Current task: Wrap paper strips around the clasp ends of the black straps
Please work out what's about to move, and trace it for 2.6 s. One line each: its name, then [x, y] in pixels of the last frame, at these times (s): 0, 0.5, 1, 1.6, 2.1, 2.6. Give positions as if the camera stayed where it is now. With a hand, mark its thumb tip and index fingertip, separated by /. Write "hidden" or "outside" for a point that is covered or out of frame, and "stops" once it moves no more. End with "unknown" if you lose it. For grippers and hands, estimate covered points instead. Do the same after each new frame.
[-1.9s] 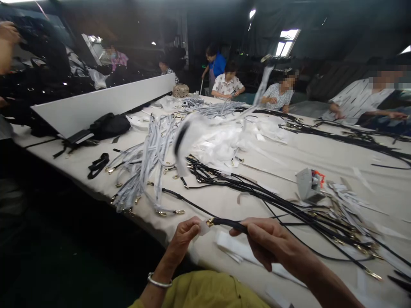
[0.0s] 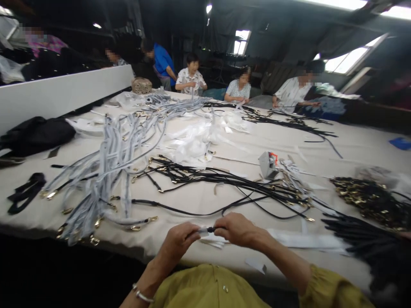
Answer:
black strap with gold clasps: [211, 229] [218, 238] [214, 239] [218, 237] [206, 236] [191, 215]
translucent white paper sleeve: [202, 231] [203, 233] [204, 234] [218, 231] [204, 228] [190, 220]
right hand: [216, 232]/[217, 237] [225, 253]/[224, 243] [225, 251]/[216, 237] [220, 242]/[215, 224] [206, 241]/[203, 246] [195, 220]/[195, 220]

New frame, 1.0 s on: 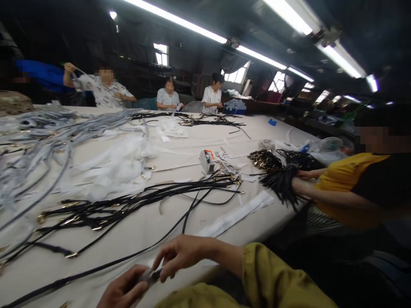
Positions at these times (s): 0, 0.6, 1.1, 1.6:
black strap with gold clasps: [156, 275] [161, 268] [148, 276] [107, 271]
translucent white paper sleeve: [146, 276] [160, 261] [144, 268] [105, 281]
left hand: [153, 277]/[153, 276] [162, 283]/[160, 271] [141, 273]/[143, 282] [100, 270]/[106, 286]
right hand: [162, 286]/[155, 272] [162, 274]/[156, 254] [149, 283]/[147, 292] [111, 276]/[116, 273]

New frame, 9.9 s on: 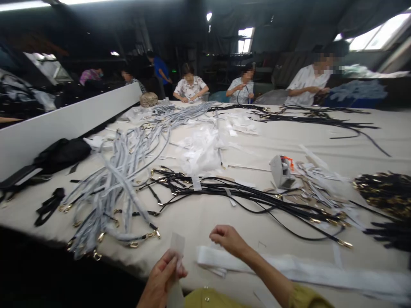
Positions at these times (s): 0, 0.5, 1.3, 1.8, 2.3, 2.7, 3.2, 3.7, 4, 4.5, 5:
black strap with gold clasps: [186, 196] [172, 199] [197, 227] [170, 228] [122, 254] [39, 274] hidden hidden hidden [135, 279] [193, 259]
translucent white paper sleeve: [176, 265] [156, 280] outside [120, 301] outside [101, 290] [108, 297] [120, 293] [124, 291] [141, 277] [178, 251]
right hand: [212, 238]/[209, 241] [174, 203]/[174, 200] [207, 229]/[205, 220] [173, 225]/[181, 230] [155, 242]/[170, 242] [136, 226]/[151, 236] [73, 282]/[113, 282] [78, 303]/[119, 299] [111, 287]/[141, 294] [187, 248]/[200, 257] [221, 240]/[227, 252]

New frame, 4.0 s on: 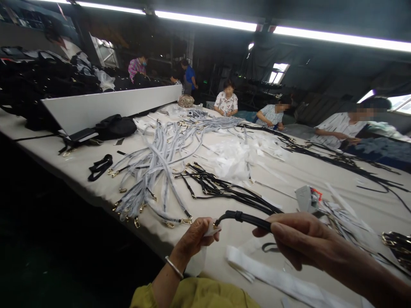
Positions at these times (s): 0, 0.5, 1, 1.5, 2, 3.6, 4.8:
black strap with gold clasps: [260, 222] [265, 230] [301, 232] [313, 235] [318, 238] [310, 253] [319, 281]
translucent white paper sleeve: [200, 250] [210, 245] [237, 235] [256, 236] [261, 259] [241, 267] hidden
left hand: [206, 219]/[217, 233] [236, 234]/[234, 238] [244, 237]/[245, 230] [266, 246]/[262, 233] [271, 240]/[260, 243] [240, 249]/[235, 253] [228, 274]/[231, 270]
right hand: [268, 225]/[260, 245] [262, 231]/[270, 243] [291, 235]/[289, 248] [292, 240]/[291, 251] [288, 243]/[289, 251] [248, 251]/[249, 260] [243, 275]/[247, 288]

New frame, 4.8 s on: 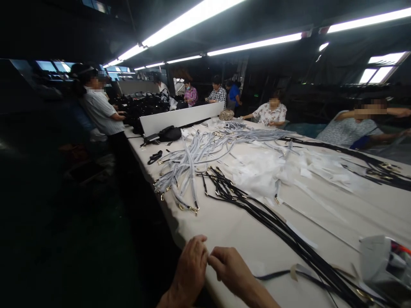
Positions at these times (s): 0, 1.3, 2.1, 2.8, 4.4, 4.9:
black strap with gold clasps: [260, 277] [211, 188] [170, 167] [179, 145] [191, 180] [202, 160]
translucent white paper sleeve: hidden [137, 229] [165, 213] [154, 185] [191, 180] [202, 160]
left hand: [199, 248]/[203, 248] [138, 226]/[140, 225] [167, 207]/[172, 204] [169, 160]/[170, 158] unknown
right hand: [212, 258]/[213, 271] [239, 178]/[245, 183] [154, 133]/[159, 136] [171, 120]/[177, 121] [237, 198]/[237, 200] [204, 192]/[204, 189]

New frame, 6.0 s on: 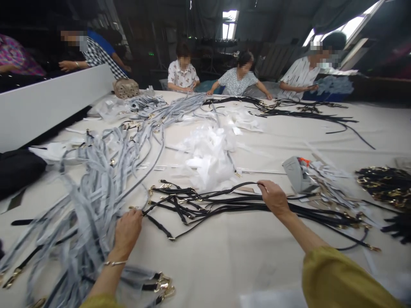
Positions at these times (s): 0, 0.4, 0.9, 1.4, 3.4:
black strap with gold clasps: [258, 183] [289, 236] [267, 231] [266, 236] outside
left hand: [140, 215]/[141, 216] [164, 224]/[167, 217] [204, 195]/[200, 190] [205, 184]/[202, 181] unknown
right hand: [261, 187]/[259, 186] [295, 238]/[288, 236] [234, 225]/[230, 216] [233, 228]/[229, 222] [243, 300]/[229, 283]

